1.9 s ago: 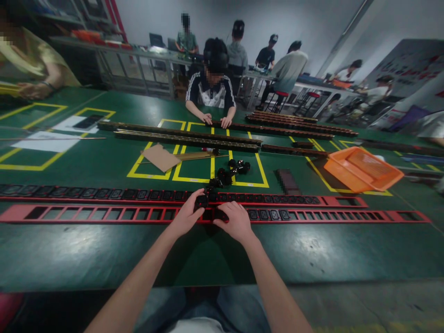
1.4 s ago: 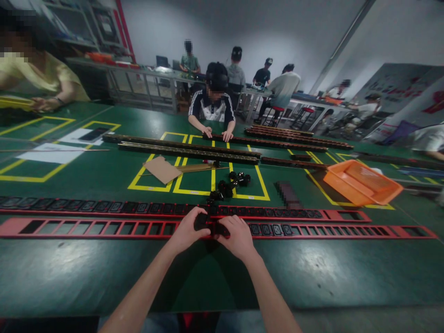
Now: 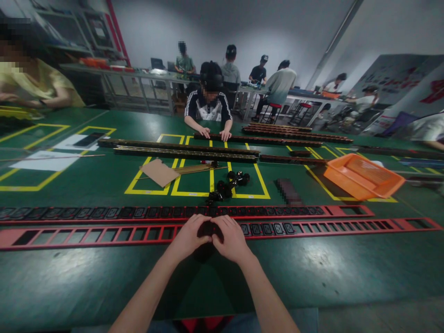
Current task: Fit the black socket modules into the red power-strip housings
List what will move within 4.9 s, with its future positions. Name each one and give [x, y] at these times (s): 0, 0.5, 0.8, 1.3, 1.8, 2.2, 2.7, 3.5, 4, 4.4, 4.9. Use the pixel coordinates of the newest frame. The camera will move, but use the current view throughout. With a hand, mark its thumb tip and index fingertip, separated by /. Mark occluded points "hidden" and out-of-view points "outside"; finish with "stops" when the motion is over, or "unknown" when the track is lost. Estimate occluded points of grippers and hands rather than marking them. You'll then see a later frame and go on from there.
right hand: [217, 235]/[210, 223] [215, 233]/[209, 221] [214, 234]/[208, 222] [215, 236]/[208, 224] [212, 235]/[208, 224] [212, 235]/[208, 224] [212, 236]/[208, 225] [211, 236]/[208, 227] [225, 211]/[220, 203] [241, 182]/[232, 174] [245, 188]/[243, 178]

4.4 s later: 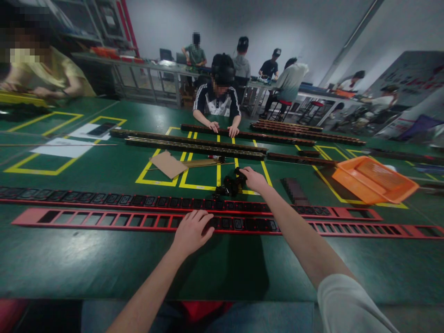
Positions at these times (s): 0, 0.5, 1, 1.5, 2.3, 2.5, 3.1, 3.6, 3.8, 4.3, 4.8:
black square socket module: [246, 178] [249, 180] [240, 197] [229, 205] [208, 220] [207, 223] [204, 221] [204, 220] [204, 221] stops
left hand: [212, 227]/[214, 217] [212, 227]/[214, 216] [210, 223]/[213, 210] [208, 222]/[210, 207] [209, 229]/[206, 208] [207, 229]/[207, 212] [203, 228]/[203, 215] stops
right hand: [248, 179]/[240, 170] [252, 185]/[251, 175] [239, 204]/[240, 189] [229, 205]/[230, 199] [206, 232]/[208, 203] [205, 232]/[206, 205] [214, 224]/[210, 220] [211, 226]/[208, 221] [211, 226]/[209, 221] [208, 227]/[205, 215] [209, 229]/[206, 217]

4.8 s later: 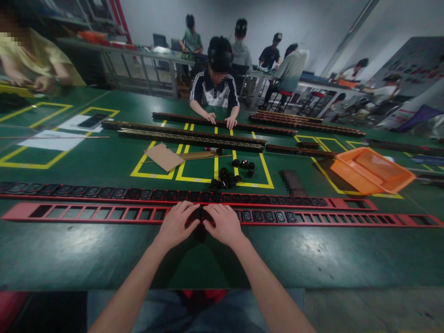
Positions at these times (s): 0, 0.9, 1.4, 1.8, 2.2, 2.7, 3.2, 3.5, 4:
right hand: [206, 221]/[203, 209] [205, 219]/[203, 208] [205, 219]/[203, 210] [206, 219]/[203, 210] [207, 219]/[205, 209] [209, 220]/[205, 209] [211, 219]/[205, 210] [210, 221]/[205, 212] [241, 224]/[236, 213]

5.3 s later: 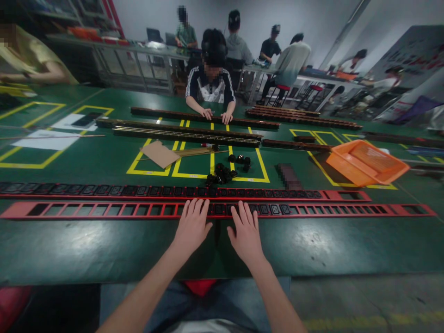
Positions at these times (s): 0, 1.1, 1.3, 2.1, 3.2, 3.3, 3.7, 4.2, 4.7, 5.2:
long red slotted power-strip housing: [212, 210] [212, 210] [212, 210] [211, 219] [210, 222] [212, 223] [210, 222] [191, 221] [180, 221] [187, 223]
left hand: [209, 221]/[210, 201] [216, 230]/[222, 209] [214, 227]/[222, 210] [228, 228]/[219, 211] [221, 235]/[214, 218] [221, 236]/[215, 217] [220, 233]/[213, 218] [179, 232]/[177, 218] [138, 229]/[142, 215] [169, 233]/[174, 213]
right hand: [233, 225]/[232, 207] [229, 227]/[224, 208] [228, 227]/[224, 207] [263, 225]/[260, 208] [254, 225]/[256, 212] [252, 225]/[255, 213] [261, 228]/[258, 213] [277, 226]/[270, 212] [244, 233]/[240, 217] [259, 233]/[256, 218]

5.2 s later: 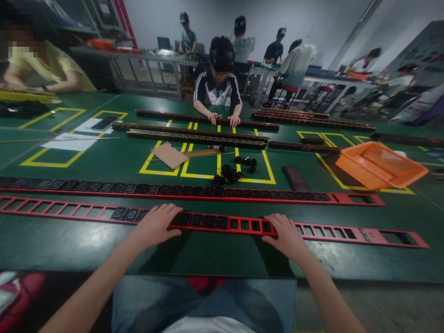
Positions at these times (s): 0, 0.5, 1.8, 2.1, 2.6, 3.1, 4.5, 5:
long red slotted power-strip housing: [194, 221] [198, 220] [190, 211] stops
black square socket module: [132, 215] [124, 215] [115, 206] stops
black square socket module: [119, 214] [111, 214] [103, 204] [104, 204] [102, 203] stops
black square socket module: hidden hidden hidden hidden hidden hidden [227, 184] [224, 201]
left hand: [178, 229]/[183, 211] [208, 229]/[205, 214] [196, 218]/[195, 206] [212, 216]/[208, 204] [214, 217]/[207, 206] stops
right hand: [265, 234]/[262, 218] [262, 230]/[262, 216] [244, 220]/[245, 207] [243, 218]/[245, 204] [243, 219]/[244, 204] [241, 214]/[239, 200] [229, 189]/[227, 177] [221, 207]/[225, 198]

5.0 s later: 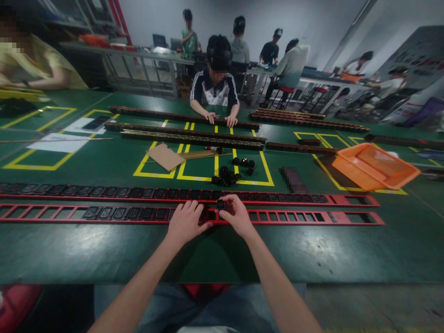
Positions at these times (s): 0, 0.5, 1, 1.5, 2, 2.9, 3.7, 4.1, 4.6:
black square socket module: [223, 204] [223, 206] [226, 209] [224, 205] [217, 212] [213, 214] stops
right hand: [219, 212]/[224, 202] [219, 214]/[219, 201] [219, 213]/[220, 206] [220, 214]/[219, 200] [214, 220]/[211, 207] [213, 221]/[208, 210] stops

